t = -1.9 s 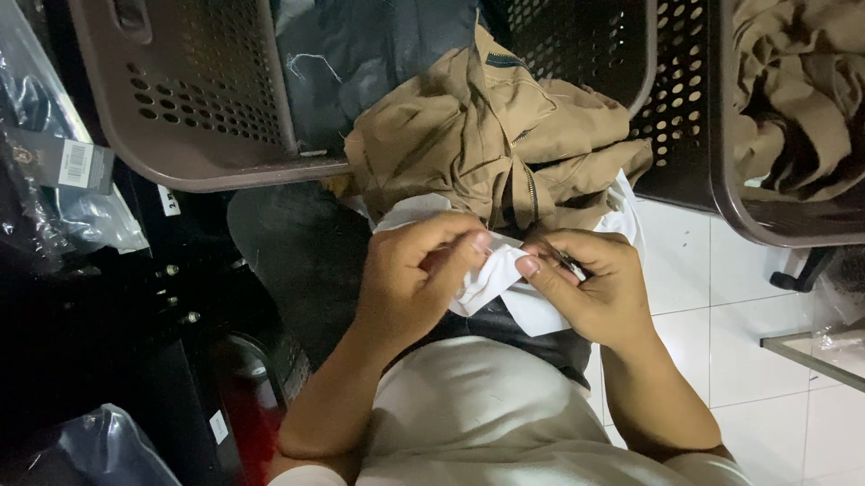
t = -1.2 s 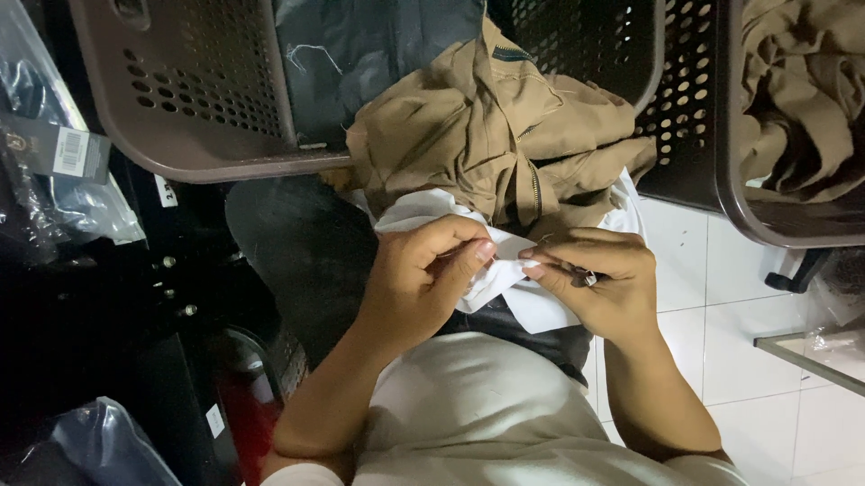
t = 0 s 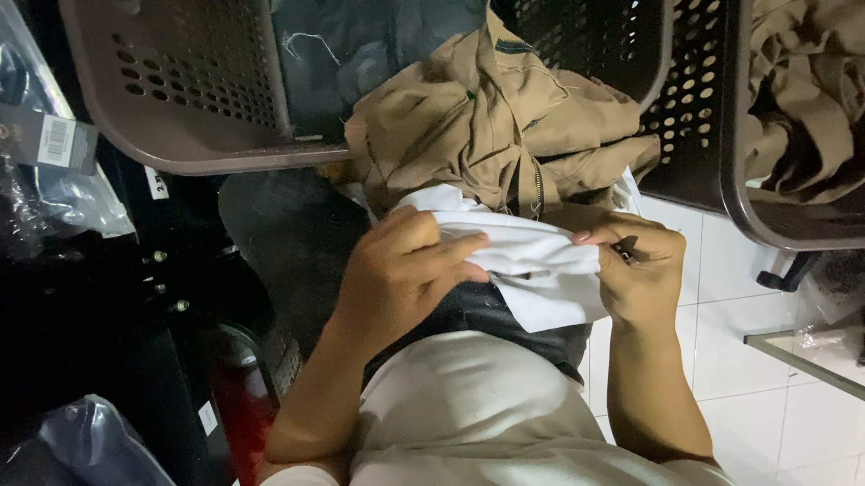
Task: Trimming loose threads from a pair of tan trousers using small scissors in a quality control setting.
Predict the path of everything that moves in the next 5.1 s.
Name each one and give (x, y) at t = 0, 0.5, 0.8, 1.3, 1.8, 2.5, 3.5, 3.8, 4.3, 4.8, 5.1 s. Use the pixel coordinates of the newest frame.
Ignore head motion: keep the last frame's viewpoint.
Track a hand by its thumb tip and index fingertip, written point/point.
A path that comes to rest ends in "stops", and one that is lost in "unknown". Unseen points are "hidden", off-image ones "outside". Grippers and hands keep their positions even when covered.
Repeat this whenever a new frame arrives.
tan trousers with white pocket lining: (495, 170) (496, 172) (493, 172) (487, 172) (489, 176) (476, 175) stops
small black thread snips: (622, 251) (634, 231) (623, 233) (650, 267) (672, 262) (677, 255) (627, 248) (623, 244) (613, 249) (593, 255) (612, 247)
left hand: (483, 270)/(485, 245) (404, 251)/(402, 262) (416, 271)/(428, 286) (383, 259)/(408, 269) (394, 244)/(410, 256) (493, 258)/(505, 246) (481, 268)/(486, 258) (481, 261)/(484, 256) (474, 262)/(470, 266) stops
right hand: (580, 250)/(584, 240) (582, 229)/(598, 229) (571, 229)/(586, 230) (591, 284)/(605, 269) (570, 243)/(640, 283) (588, 229)/(633, 276) (542, 230)/(597, 276) (541, 226)/(599, 272) (535, 231)/(593, 276) (516, 259)/(579, 276) (534, 236)/(593, 269)

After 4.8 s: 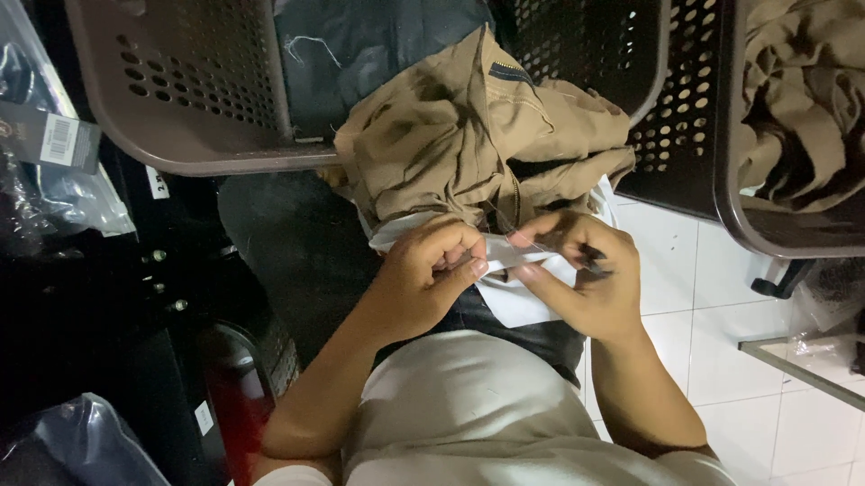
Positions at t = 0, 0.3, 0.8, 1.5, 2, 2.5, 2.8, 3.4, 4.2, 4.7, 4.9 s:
small black thread snips: (592, 261) (611, 253) (608, 267) (530, 280) (512, 297) (499, 289) (510, 289) (542, 284) (568, 252) (577, 278) (604, 254)
left hand: (482, 264)/(476, 268) (479, 262)/(472, 269) (482, 259)/(472, 269) (476, 250)/(479, 240) (481, 248)/(489, 247) (484, 247)/(492, 251) (485, 253)/(493, 249) (482, 251)/(491, 256) (482, 257)/(485, 262) (498, 267)/(501, 270) (503, 296)/(499, 269)
right hand: (516, 264)/(579, 281) (534, 241)/(592, 274) (531, 247)/(591, 285) (504, 284)/(509, 276) (521, 273)/(506, 279) (508, 266)/(495, 271) (521, 260)/(508, 261) (493, 269)/(495, 246) (510, 233)/(514, 207) (528, 279)/(531, 272) (568, 245)/(572, 241)

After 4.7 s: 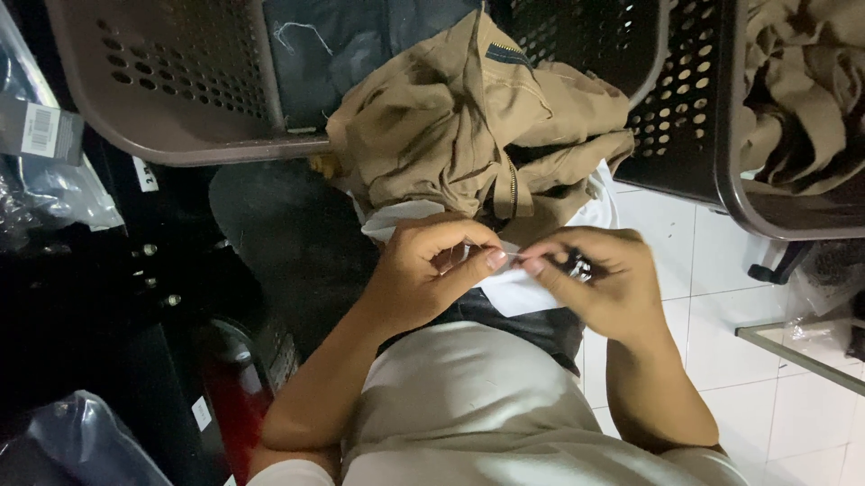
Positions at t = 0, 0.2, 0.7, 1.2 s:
small black thread snips: (578, 266) (606, 242) (601, 257) (575, 250)
left hand: (499, 256)/(502, 259) (504, 285)/(500, 258) (520, 251)/(522, 255) (505, 240)/(513, 233)
right hand: (528, 268)/(532, 260) (569, 232)/(573, 229) (558, 250)/(570, 240) (567, 269)/(553, 228)

